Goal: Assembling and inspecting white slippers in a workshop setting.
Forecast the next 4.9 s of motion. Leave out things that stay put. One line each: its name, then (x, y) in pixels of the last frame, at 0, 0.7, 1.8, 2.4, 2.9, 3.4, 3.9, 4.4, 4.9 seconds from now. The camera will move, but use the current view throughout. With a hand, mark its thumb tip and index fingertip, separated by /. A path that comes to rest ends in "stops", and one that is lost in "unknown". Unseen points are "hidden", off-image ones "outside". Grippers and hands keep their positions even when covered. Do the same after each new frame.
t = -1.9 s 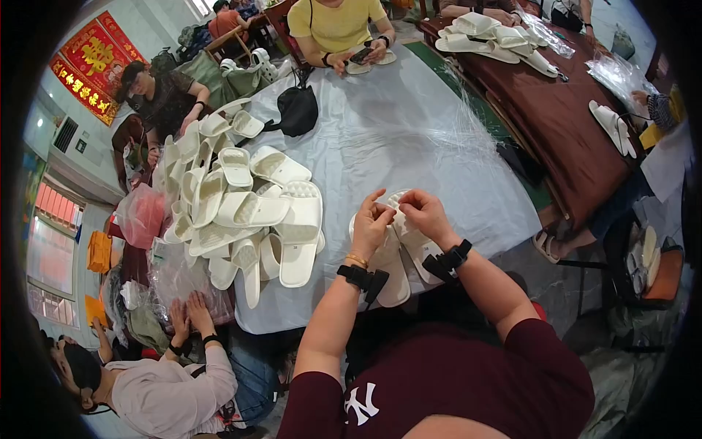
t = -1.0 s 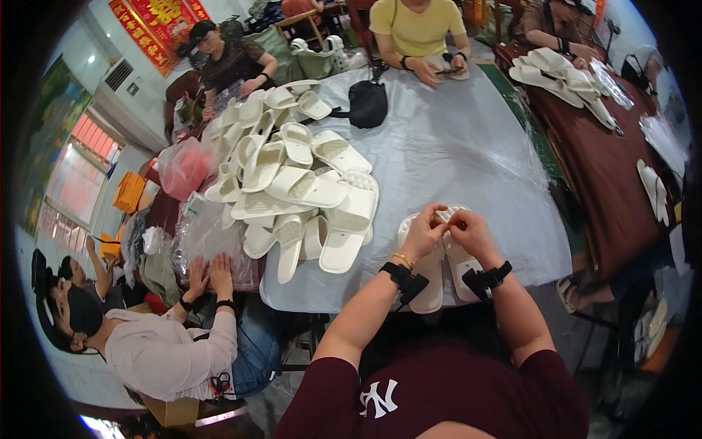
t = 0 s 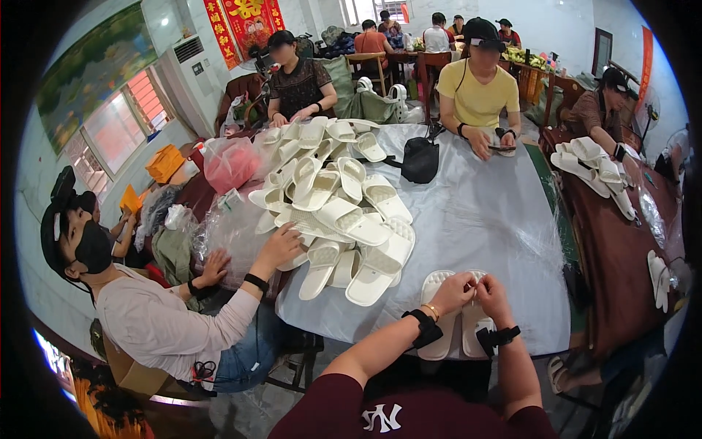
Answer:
white slipper: (437, 316) (434, 321) (377, 174) stops
white slipper: (475, 318) (473, 315) (388, 201) stops
left hand: (474, 288)/(474, 284) (474, 269)/(472, 264) (423, 300)/(424, 287) (409, 291)/(407, 287) (411, 294)/(412, 289) (413, 294)/(413, 289) (413, 295)/(413, 292) (405, 304)/(406, 299) (407, 305)/(408, 301)
right hand: (479, 285)/(479, 288) (501, 283)/(497, 285) (572, 287)/(569, 286) (607, 297)/(607, 295) (585, 298)/(585, 296) (532, 303)/(532, 300) (564, 246)/(563, 247) (595, 190)/(595, 181) (595, 194)/(595, 195)

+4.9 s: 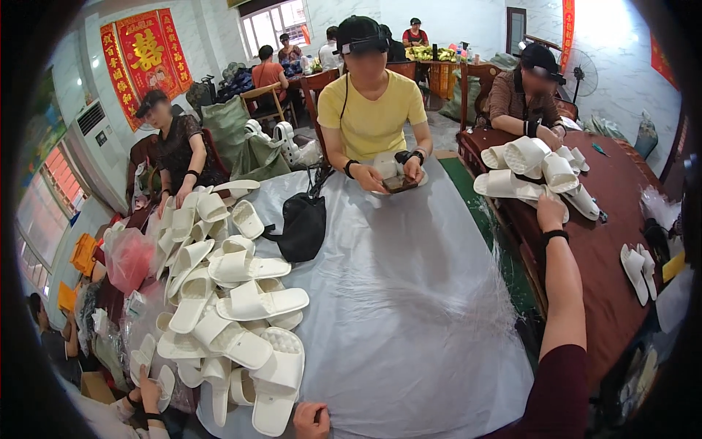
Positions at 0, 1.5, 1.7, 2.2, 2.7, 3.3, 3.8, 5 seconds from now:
white slipper: hidden (412, 387) (407, 384) (353, 390) (353, 393) (358, 407) (356, 415) (356, 415)
white slipper: (518, 189) (363, 324) (369, 328) (407, 417) (396, 415) (402, 422) stops
left hand: (321, 410)/(321, 406) (394, 408)/(386, 377) (389, 411)/(380, 379) (355, 419)/(332, 395) (336, 404)/(325, 390) (352, 397)/(347, 379) (415, 362)/(404, 360) (299, 388)/(302, 397)
right hand: (544, 202)/(544, 203) (382, 314)/(403, 285) (392, 310)/(413, 279) (429, 395)/(427, 364) (416, 377)/(419, 360) (447, 320)/(445, 322) (414, 361)/(414, 358) (487, 387)/(487, 373)

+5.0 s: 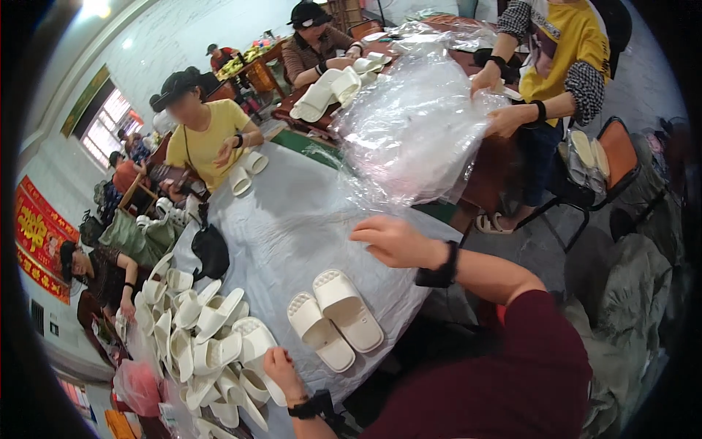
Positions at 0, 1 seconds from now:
bunch of clear plastic bags: (417, 126) (417, 76)
left hand: (278, 348)/(285, 353) (316, 345)/(319, 349)
right hand: (377, 243)/(360, 233) (496, 80)/(496, 70)

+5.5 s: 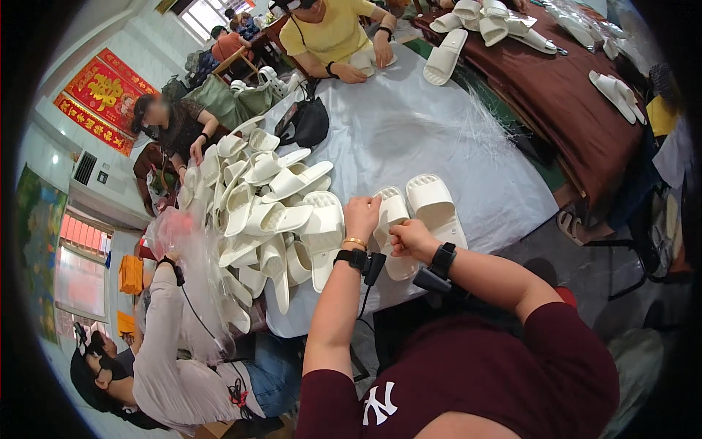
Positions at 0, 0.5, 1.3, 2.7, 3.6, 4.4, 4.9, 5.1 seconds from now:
white slipper: (394, 228) (397, 228) (395, 221) (403, 244) (401, 249) stops
white slipper: (435, 214) (435, 214) (435, 214) (436, 218) (440, 223) (442, 223) (438, 229) (443, 232)
left hand: (376, 199)/(371, 201) (382, 196)/(379, 197) (379, 194)/(374, 197) (410, 182)/(407, 185) (409, 189)/(409, 193) (414, 188)/(414, 192) (404, 190)/(406, 191) (403, 192)/(405, 192)
right hand: (390, 230)/(390, 233) (392, 231)/(388, 232) (394, 228)/(392, 229) (438, 244)/(440, 242) (444, 243)/(445, 241) (435, 232)/(436, 230) (424, 197)/(421, 190) (412, 197)/(411, 192)

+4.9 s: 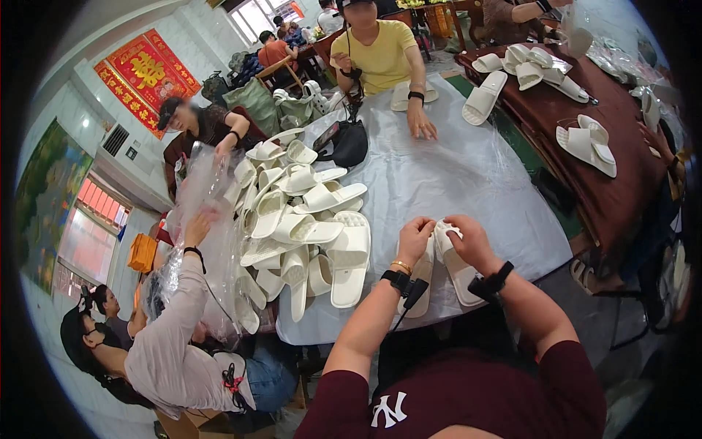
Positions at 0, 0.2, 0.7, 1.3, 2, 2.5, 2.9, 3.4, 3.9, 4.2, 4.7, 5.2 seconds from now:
white slipper: (418, 274) (420, 278) (421, 273) (422, 273) (421, 272) (421, 272) (422, 273) (422, 273) (416, 273) (418, 272) (366, 261) (279, 182)
white slipper: (458, 263) (462, 268) (464, 267) (462, 265) (463, 265) (463, 266) (465, 266) (464, 266) (462, 266) (462, 264) (407, 239) (308, 193)
left hand: (432, 223)/(433, 224) (430, 225)/(432, 225) (432, 227)/(434, 224) (434, 228)/(435, 227) (435, 230)/(436, 229) (437, 230)/(436, 228) (437, 231)/(436, 229) (438, 231)/(437, 226) (441, 237)/(438, 234) (436, 235)/(433, 233) (363, 190)/(363, 193) (233, 167)/(224, 161)
right hand: (450, 232)/(449, 224) (439, 231)/(438, 226) (443, 225)/(442, 222) (443, 224)/(444, 223) (443, 228)/(443, 227) (444, 226)/(444, 226) (444, 228)/(444, 229) (444, 227)/(444, 228) (442, 232)/(444, 233) (446, 228)/(445, 229) (488, 220)/(484, 222) (492, 230)/(489, 233)

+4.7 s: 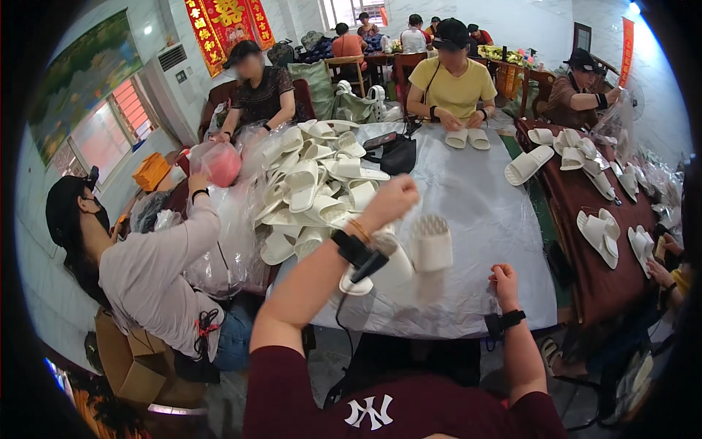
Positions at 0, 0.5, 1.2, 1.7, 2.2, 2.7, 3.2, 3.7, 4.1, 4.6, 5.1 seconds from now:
white slipper: (389, 258) (333, 159) hidden hidden hidden hidden hidden hidden hidden hidden hidden
white slipper: (432, 252) (354, 180) hidden hidden hidden hidden hidden hidden hidden hidden hidden
white slipper: (598, 238) (598, 238) (595, 233) (586, 230) (412, 282) (407, 294) (425, 289) (425, 288) (426, 281) stops
white slipper: (610, 225) (610, 225) (611, 227) (607, 235) (449, 264) (462, 263) (463, 285) stops
left hand: (414, 194)/(411, 197) (298, 126)/(291, 117) (396, 302)/(398, 289) (414, 307)/(415, 295) (399, 270)/(396, 269) (405, 281)/(389, 268) (423, 276)/(409, 264) (419, 285)/(410, 270) (476, 289)/(483, 278) (483, 297)/(486, 292) (429, 295)/(431, 305)
right hand: (495, 267)/(492, 267) (496, 276)/(492, 278) (591, 241)/(600, 237) (580, 236)/(587, 237) (458, 283)/(460, 269) (459, 296)/(478, 273) (452, 319)/(472, 297) (515, 273)/(521, 268) (491, 286)/(492, 290) (487, 274)/(484, 267) (456, 322)/(465, 330)

